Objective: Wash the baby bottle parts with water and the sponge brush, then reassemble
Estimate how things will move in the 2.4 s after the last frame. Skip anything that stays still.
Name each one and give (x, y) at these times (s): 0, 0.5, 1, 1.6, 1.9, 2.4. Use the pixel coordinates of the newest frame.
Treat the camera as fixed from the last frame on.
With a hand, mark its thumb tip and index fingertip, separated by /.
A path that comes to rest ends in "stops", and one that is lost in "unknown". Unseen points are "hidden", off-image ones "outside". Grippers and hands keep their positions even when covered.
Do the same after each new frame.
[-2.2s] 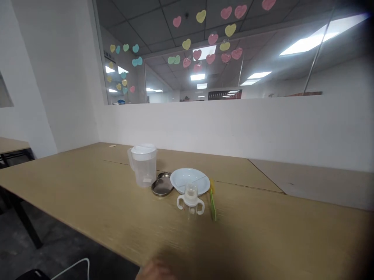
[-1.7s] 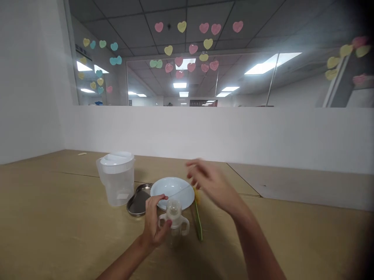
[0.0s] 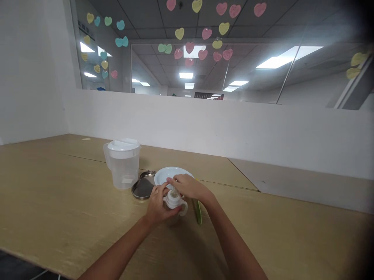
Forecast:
white screw collar ring: (174, 198) (170, 199) (172, 200) (174, 198) (174, 192) (183, 166)
clear silicone nipple: (174, 192) (173, 193) (173, 194) (175, 193) (175, 187) (188, 163)
left hand: (180, 206)/(169, 183) (179, 207)/(168, 181) (179, 209)/(170, 177) (179, 210)/(170, 176) (179, 208)/(171, 180) (166, 185)/(168, 185)
right hand: (169, 181)/(174, 189) (172, 199)/(169, 196) (178, 201)/(166, 200) (176, 185)/(180, 190) (180, 182)/(170, 186) (192, 160)/(188, 157)

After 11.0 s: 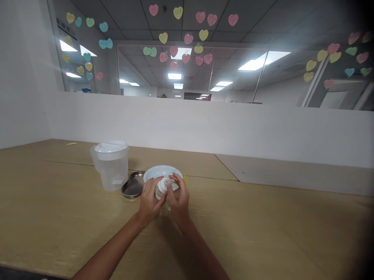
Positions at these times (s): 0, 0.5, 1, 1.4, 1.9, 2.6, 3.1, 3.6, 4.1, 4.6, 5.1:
clear plastic pitcher with white lid: (113, 166) (113, 166) (113, 166) (113, 166) (113, 166) (113, 166) (113, 166) (113, 166) (113, 166) (115, 159) (116, 154)
white screw collar ring: (162, 187) (160, 190) (162, 191) (160, 190) (156, 191) (152, 190) (150, 179) (152, 184) hidden hidden hidden
clear silicone nipple: (168, 182) (166, 186) (168, 189) (166, 187) (162, 188) (172, 184) (176, 184) (174, 183) hidden hidden hidden
left hand: (165, 192)/(163, 179) (163, 194)/(163, 181) (165, 197)/(165, 184) (163, 195)/(162, 182) (159, 194)/(157, 181) (154, 196)/(151, 181) (154, 181)/(150, 173) (153, 183)/(152, 180) (118, 172)/(106, 165) unknown
right hand: (170, 184)/(172, 174) (168, 187)/(165, 186) (170, 188)/(169, 191) (167, 189)/(166, 187) (163, 187)/(159, 181) (173, 179)/(169, 179) (175, 183)/(173, 179) (174, 185)/(171, 184) (177, 185)/(174, 182) (188, 183)/(186, 179) (195, 190)/(193, 188)

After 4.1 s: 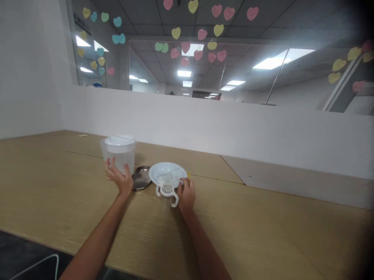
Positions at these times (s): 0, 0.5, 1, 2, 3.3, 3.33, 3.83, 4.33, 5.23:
clear plastic pitcher with white lid: (121, 155) (123, 150) (125, 148) (148, 150) (123, 158) stops
yellow sponge brush with green handle: (189, 177) (189, 177) (189, 177) (189, 177) (188, 186) (188, 186) (198, 181) stops
right hand: (182, 183)/(179, 179) (193, 181)/(191, 177) (200, 189)/(197, 187) (194, 189)/(191, 189) (185, 189)/(189, 198) (185, 191)/(189, 198) (198, 191)/(197, 192) stops

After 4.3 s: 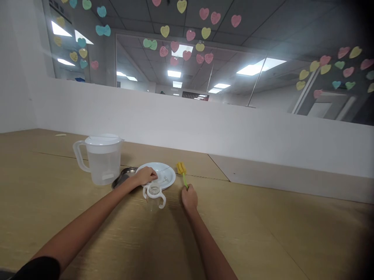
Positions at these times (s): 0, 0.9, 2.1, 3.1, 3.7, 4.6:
yellow sponge brush with green handle: (184, 178) (185, 178) (167, 174) (173, 173) (168, 174) (166, 176)
clear silicone nipple: hidden hidden (153, 162) (153, 161) (154, 165) (139, 155)
right hand: (186, 187)/(184, 190) (185, 187)/(182, 190) (175, 183)/(174, 187) (178, 182)/(177, 186) (176, 182)/(177, 185) (176, 183)/(176, 182)

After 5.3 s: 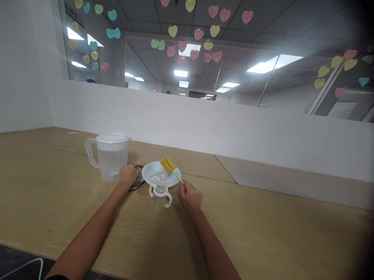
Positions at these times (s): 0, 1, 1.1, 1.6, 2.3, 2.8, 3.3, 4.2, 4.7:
yellow sponge brush with green handle: (174, 173) (171, 179) (170, 180) (167, 181) (176, 172) stops
clear dome bottle cap: hidden hidden hidden hidden (135, 161) (136, 174) (136, 172) (137, 169) (137, 169)
left hand: (140, 167)/(138, 168) (155, 174)/(158, 163) (157, 177)/(163, 168) (153, 171)/(157, 159) (139, 164)/(134, 153) (134, 175)/(138, 167) (143, 168)/(146, 166) (158, 177)/(162, 172) (158, 176)/(162, 174)
right hand: (182, 182)/(182, 185) (179, 187)/(178, 188) (180, 187)/(179, 189) (178, 188)/(176, 183) (183, 184)/(181, 178) stops

